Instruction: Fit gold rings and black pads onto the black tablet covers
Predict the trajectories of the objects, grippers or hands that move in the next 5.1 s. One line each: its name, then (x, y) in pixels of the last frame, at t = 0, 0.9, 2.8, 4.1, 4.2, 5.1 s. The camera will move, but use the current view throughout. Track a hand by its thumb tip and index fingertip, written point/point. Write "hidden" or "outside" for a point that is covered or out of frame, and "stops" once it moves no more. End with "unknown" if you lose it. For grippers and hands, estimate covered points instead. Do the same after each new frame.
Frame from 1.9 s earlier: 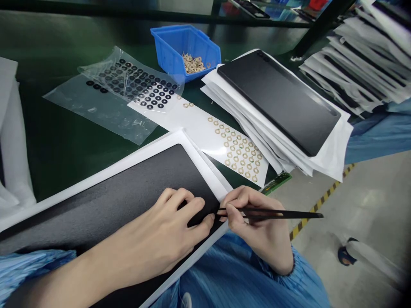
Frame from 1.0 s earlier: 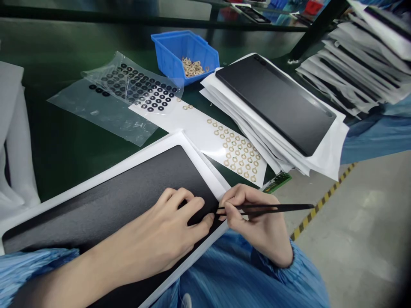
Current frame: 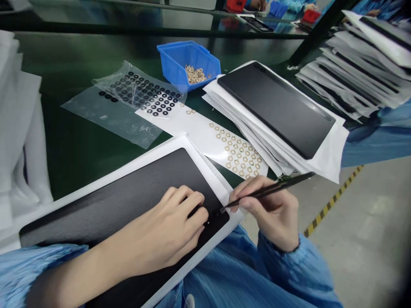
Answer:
black tweezers: (268, 190) (167, 79) (236, 107) (264, 123) (265, 154) (256, 184)
black tablet cover on white sheet: (128, 220) (156, 227) hidden hidden hidden hidden
black tablet cover on white sheet: hidden hidden (145, 241) (145, 241) (145, 241) (139, 217)
gold ring sticker: hidden hidden hidden (227, 155) (233, 184) (221, 206)
left hand: (199, 223)/(201, 221) (177, 189)/(177, 183) unknown
right hand: (238, 194)/(239, 200) (149, 89)/(156, 104) (220, 84)/(214, 124) (242, 126)/(241, 138) (248, 151)/(243, 163) (239, 181)/(235, 192)

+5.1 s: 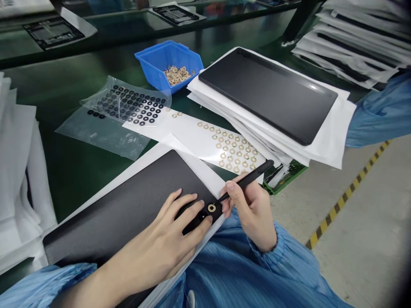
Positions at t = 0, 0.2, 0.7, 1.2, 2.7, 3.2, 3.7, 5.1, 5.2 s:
black tweezers: (246, 181) (246, 180) (247, 182) (248, 182) (253, 182) stops
left hand: (195, 236)/(213, 221) (195, 236)/(212, 221) (198, 233)/(212, 214) (200, 230)/(213, 211) (208, 238)/(212, 210) (211, 238)/(215, 209) (209, 237)/(215, 211) (210, 233)/(213, 208) (212, 233)/(213, 209)
right hand: (227, 180)/(227, 191) (227, 182)/(226, 192) (226, 184)/(227, 193) (228, 185)/(226, 193) (231, 187)/(228, 189) stops

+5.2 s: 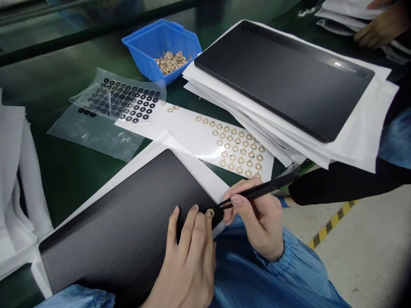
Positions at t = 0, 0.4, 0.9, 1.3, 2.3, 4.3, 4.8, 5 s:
black tweezers: (258, 191) (259, 193) (256, 202) (261, 191) (156, 6) (95, 102) (31, 58) (52, 99)
black tablet cover on white sheet: (132, 235) (128, 237) (118, 235) (108, 244) outside outside stops
gold ring sticker: (210, 213) (209, 213) (207, 216) (212, 222) hidden hidden hidden hidden
left hand: (210, 242)/(212, 216) (211, 245)/(214, 219) (204, 244)/(207, 219) (206, 242)/(208, 216) (197, 235)/(195, 220) (84, 107)/(84, 108) (70, 123)/(15, 100) (74, 128)/(36, 94)
right hand: (233, 196)/(228, 198) (232, 200)/(227, 200) (228, 206)/(226, 209) (240, 196)/(233, 203) (143, 3)/(139, 9) (84, 113)/(86, 104) (42, 94)/(62, 107) (94, 146)/(108, 152)

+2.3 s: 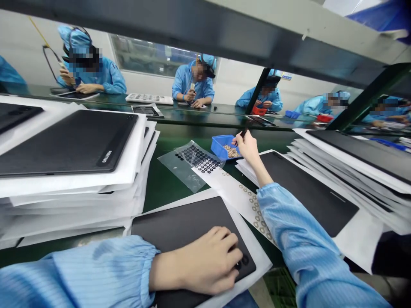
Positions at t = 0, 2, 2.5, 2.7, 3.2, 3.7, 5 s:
black tweezers: (241, 138) (187, 153) (201, 142) (212, 160) (264, 248) (263, 249) (290, 260)
black tablet cover on white sheet: (189, 244) (202, 257) (202, 257) (202, 257) (201, 244) (199, 242) (193, 231)
left hand: (237, 268)/(235, 257) (182, 153)/(179, 153) (177, 159)/(169, 144) (188, 164)/(187, 148) (227, 230)/(228, 234) (228, 231)/(229, 235) (228, 258)/(248, 260)
right hand: (237, 136)/(233, 136) (180, 156)/(182, 152) (193, 151)/(195, 157) (211, 178)/(214, 183) (250, 258)/(254, 266) (252, 259)/(253, 265) (267, 248)/(268, 253)

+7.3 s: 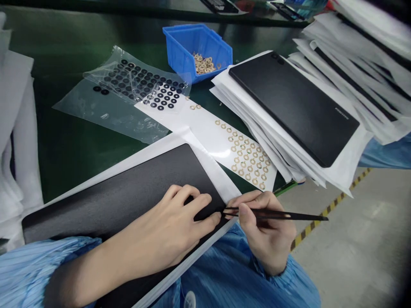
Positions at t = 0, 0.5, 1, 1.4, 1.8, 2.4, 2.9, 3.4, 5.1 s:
black tweezers: (275, 215) (276, 216) (273, 211) (274, 212) (273, 211) (275, 212) (302, 197) (141, 74) (185, 95)
black tablet cover on white sheet: (130, 217) (130, 216) (131, 217) (131, 217) (131, 216) (132, 215) (136, 224) (145, 233) hidden
left hand: (199, 222)/(220, 216) (199, 222)/(221, 216) (198, 221)/(220, 217) (198, 221)/(222, 216) (196, 221)/(220, 218) (196, 218)/(217, 213) (199, 217)/(213, 214) (200, 226)/(210, 219) unknown
right hand: (237, 203)/(244, 214) (240, 203)/(247, 214) (239, 202)/(245, 211) (239, 203)/(245, 214) (240, 205)/(246, 210) (244, 207)/(248, 214) (272, 192)/(272, 201) (116, 90)/(128, 100) (155, 102)/(186, 127)

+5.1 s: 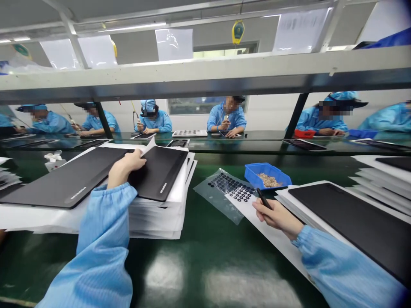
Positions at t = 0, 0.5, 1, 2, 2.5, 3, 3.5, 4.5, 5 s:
black tweezers: (263, 200) (376, 237) outside outside outside hidden outside outside outside
small stack of black tablet covers with white sheets: (356, 221) (356, 221) (356, 221) (382, 223) outside (409, 247) outside (399, 239) (247, 236)
right hand: (250, 201)/(262, 216) (339, 221)/(342, 241) unknown

